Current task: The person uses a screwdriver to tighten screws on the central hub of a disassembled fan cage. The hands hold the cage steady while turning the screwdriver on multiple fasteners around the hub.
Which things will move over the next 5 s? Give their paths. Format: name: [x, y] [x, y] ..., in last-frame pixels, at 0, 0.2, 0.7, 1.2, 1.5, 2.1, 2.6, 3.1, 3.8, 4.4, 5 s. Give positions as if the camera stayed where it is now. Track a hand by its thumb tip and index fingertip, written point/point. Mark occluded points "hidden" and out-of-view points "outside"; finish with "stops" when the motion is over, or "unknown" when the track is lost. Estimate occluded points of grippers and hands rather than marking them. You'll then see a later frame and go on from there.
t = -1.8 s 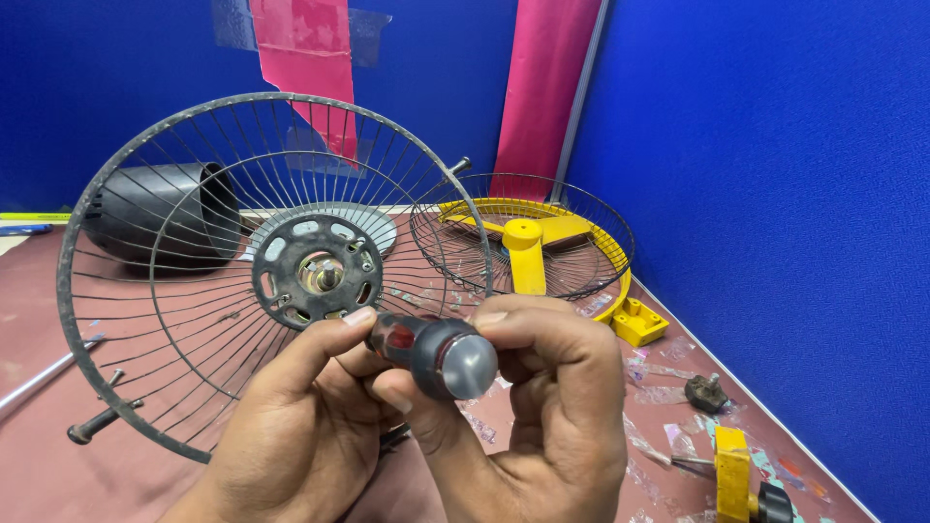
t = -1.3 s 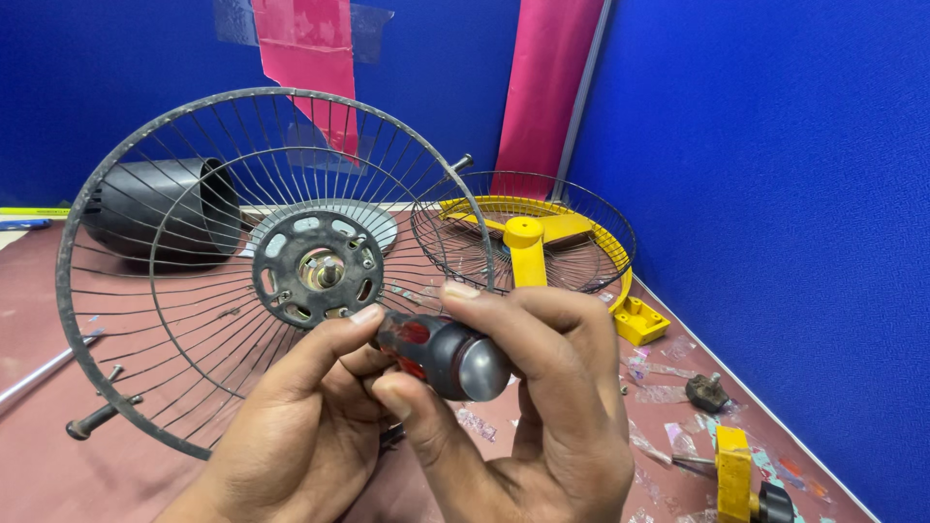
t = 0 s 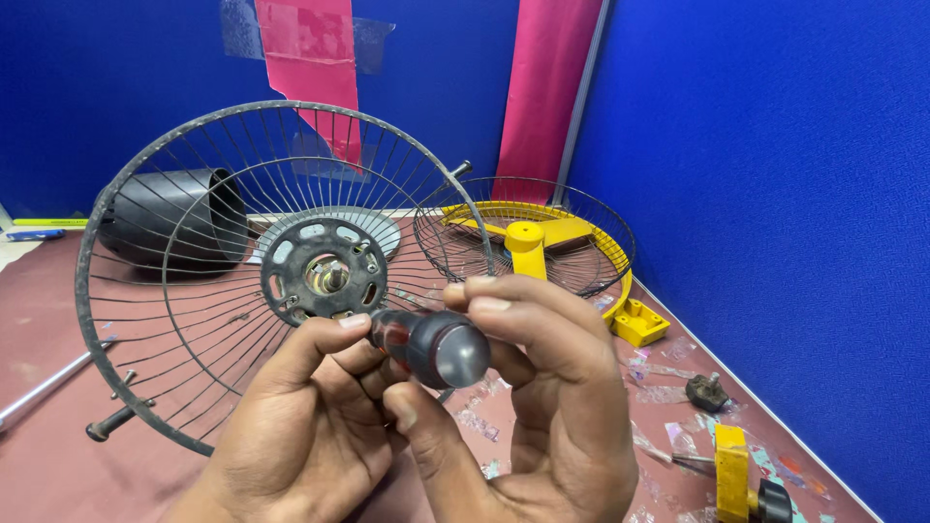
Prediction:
black and red screwdriver: [418, 343] [418, 346] [429, 352] [484, 313] [482, 322] [480, 320] [481, 319] [477, 322] [453, 286] [456, 289] [478, 282]
grey wire fan cage with motor hub: [323, 273] [321, 274] [324, 274] [316, 279] [341, 279] [339, 280] [341, 280] [341, 280] [338, 279] stops
left hand: [346, 329]/[401, 344] [356, 309]/[419, 333] [364, 320]/[415, 347] [396, 415]/[373, 369] [401, 444]/[418, 423] [394, 457]/[414, 442] [396, 458]/[411, 446] [394, 462]/[412, 446] [402, 450]/[403, 449] [382, 476]/[386, 464] [393, 470]/[382, 465]
right hand: [393, 384]/[486, 309] [390, 380]/[477, 314] [393, 389]/[453, 303] [467, 338]/[527, 280] [463, 345]/[524, 284] [457, 345]/[519, 277] [463, 341]/[524, 273] [451, 336]/[531, 249] [426, 299]/[523, 232] [451, 327]/[511, 243] [477, 330]/[583, 243]

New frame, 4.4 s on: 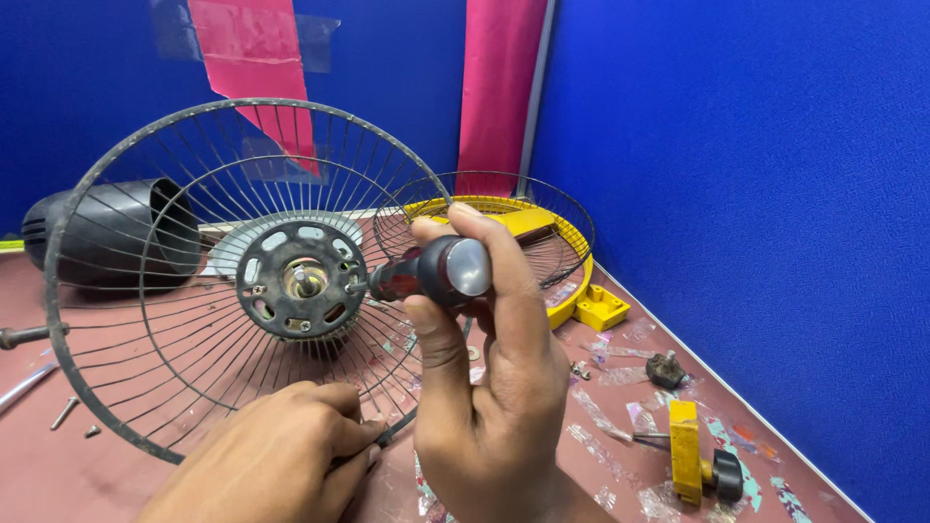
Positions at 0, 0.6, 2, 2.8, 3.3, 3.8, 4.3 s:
black and red screwdriver: [417, 273] [438, 267] [457, 275] [450, 278] [419, 306] [430, 285] [442, 277]
grey wire fan cage with motor hub: [299, 279] [299, 281] [324, 274] [343, 268] stops
left hand: [359, 471]/[363, 460] [369, 463]/[359, 461] [349, 457]/[312, 470] [328, 422]/[298, 426] [306, 383]/[302, 355] [372, 419]/[382, 376] [374, 429]/[383, 406]
right hand: [414, 310]/[467, 226] [440, 313]/[533, 224] [443, 299]/[519, 199] [426, 300]/[509, 212] [385, 332]/[460, 272] [404, 307]/[455, 224] [442, 305]/[504, 204]

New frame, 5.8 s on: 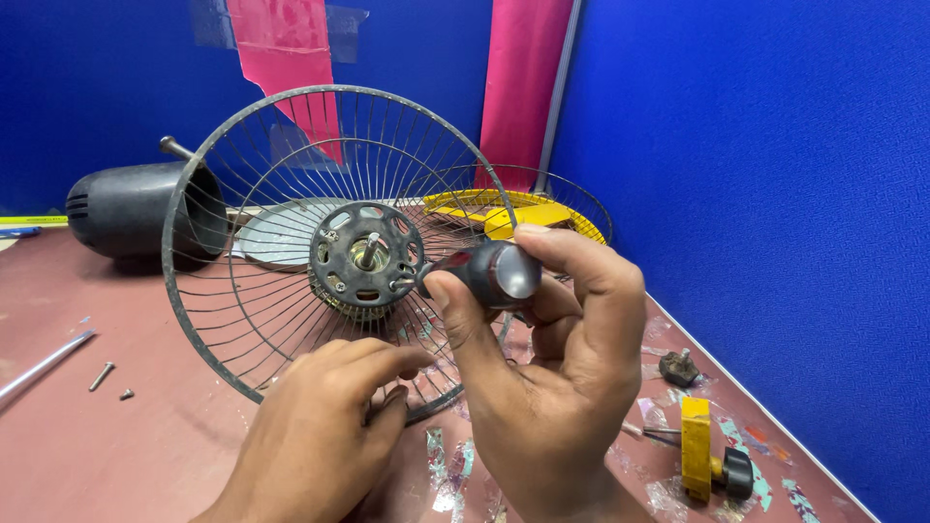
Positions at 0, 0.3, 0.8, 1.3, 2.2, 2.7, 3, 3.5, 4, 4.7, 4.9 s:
black and red screwdriver: [465, 276] [469, 263] [433, 281] [439, 290] [503, 262] [482, 274] [471, 278] [473, 283] [459, 273] [468, 261] [457, 261]
grey wire fan cage with motor hub: [366, 254] [367, 254] [369, 251] [366, 232] [360, 255] stops
left hand: [397, 405]/[420, 363] [412, 389]/[423, 359] [405, 235]/[468, 295] [382, 258]/[428, 274] [364, 324]/[413, 364] [367, 323]/[415, 367] [375, 328]/[419, 362] [387, 327]/[438, 358] [393, 321]/[467, 350] [402, 311]/[433, 320] [459, 396]/[446, 379]
right hand: [439, 289]/[528, 244] [463, 292]/[525, 199] [415, 321]/[462, 224] [414, 308]/[469, 243] [502, 270]/[547, 227] [477, 282]/[525, 225] [455, 291]/[509, 228] [429, 304]/[537, 188] [447, 315]/[530, 206] [464, 294]/[567, 193] [440, 314]/[501, 232]

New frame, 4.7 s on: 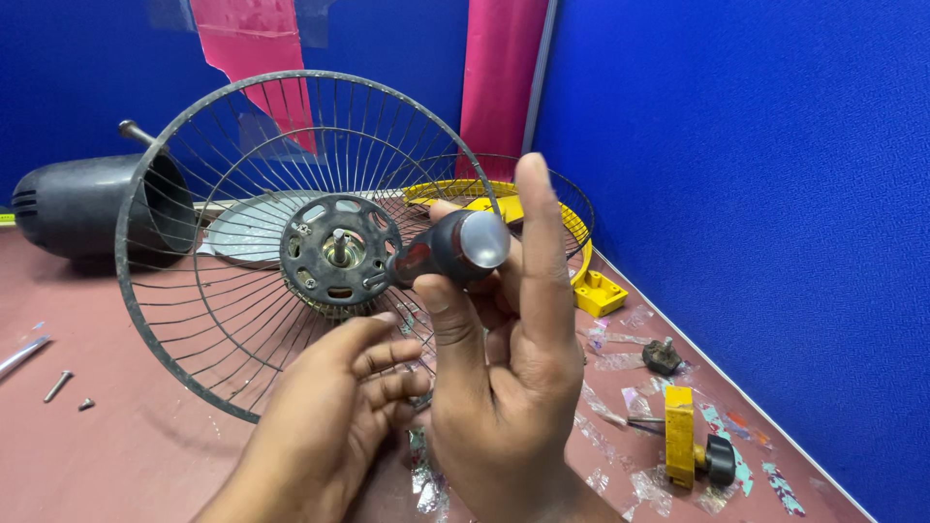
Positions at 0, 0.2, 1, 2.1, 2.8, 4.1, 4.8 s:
black and red screwdriver: [436, 253] [426, 253] [426, 262] [399, 296] [405, 294] [392, 300] [319, 304]
grey wire fan cage with motor hub: [339, 250] [336, 249] [345, 257] [373, 237] [365, 233] [357, 249] [359, 244]
left hand: [376, 305]/[410, 313] [438, 390]/[425, 373] [421, 421]/[382, 433] [421, 381]/[420, 340] [403, 334]/[389, 304] [393, 399]/[382, 389] [431, 397]/[434, 379]
right hand: [434, 286]/[537, 180] [410, 308]/[470, 222] [399, 294]/[485, 200] [371, 328]/[426, 247] [347, 330]/[412, 238] [345, 330]/[418, 233] [256, 364]/[256, 302]

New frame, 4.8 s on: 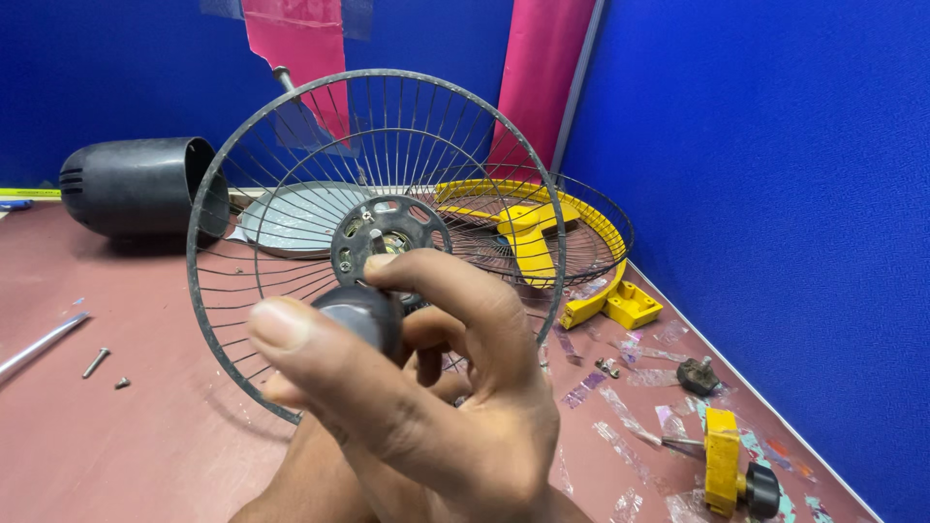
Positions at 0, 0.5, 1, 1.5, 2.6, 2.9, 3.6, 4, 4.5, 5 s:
black and red screwdriver: [356, 323] [405, 286] [372, 332] [414, 312] [470, 273] [471, 275] [471, 270] [467, 263] [455, 295] [454, 295]
grey wire fan cage with motor hub: [389, 248] [391, 244] [390, 244] [379, 247] [323, 264] stops
left hand: [454, 413]/[458, 393] [461, 414]/[458, 394] [482, 414]/[477, 389] [492, 413]/[483, 386] [443, 402]/[432, 410] [460, 395]/[437, 399] [441, 422]/[454, 382] [421, 411]/[410, 390] [435, 410]/[435, 407] [420, 404]/[411, 409]
right hand: [286, 382]/[292, 323] [384, 351]/[374, 317] [326, 330]/[378, 282] [397, 335]/[426, 270] [442, 294]/[527, 211] [454, 296]/[528, 219] [463, 300]/[555, 203] [466, 300]/[569, 193] [446, 318]/[533, 216] [445, 320]/[539, 225]

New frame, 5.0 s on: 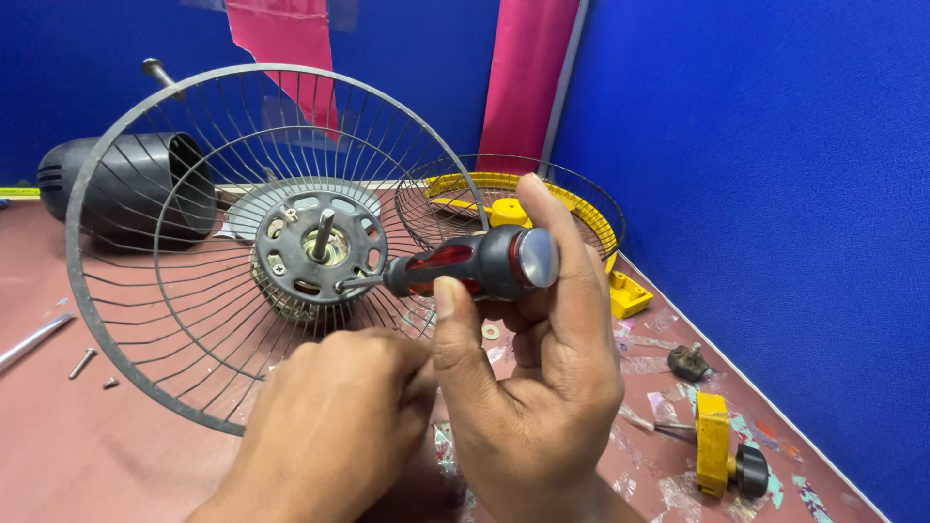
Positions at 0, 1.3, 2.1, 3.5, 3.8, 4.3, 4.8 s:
black and red screwdriver: [458, 267] [485, 263] [453, 272] [445, 213] [451, 207] [432, 214] [450, 213]
grey wire fan cage with motor hub: [320, 247] [310, 234] [305, 235] [284, 225] stops
left hand: [420, 381]/[411, 387] [179, 315]/[196, 226] [185, 324]/[194, 240] [143, 246]/[178, 228] [143, 249]/[179, 229] [145, 255]/[176, 233] [149, 256]/[176, 231]
right hand: [449, 291]/[539, 201] [495, 279]/[537, 220] [460, 288]/[490, 228] [417, 237]/[501, 132] [437, 230]/[505, 134] [391, 252]/[449, 158] [416, 236]/[481, 165]

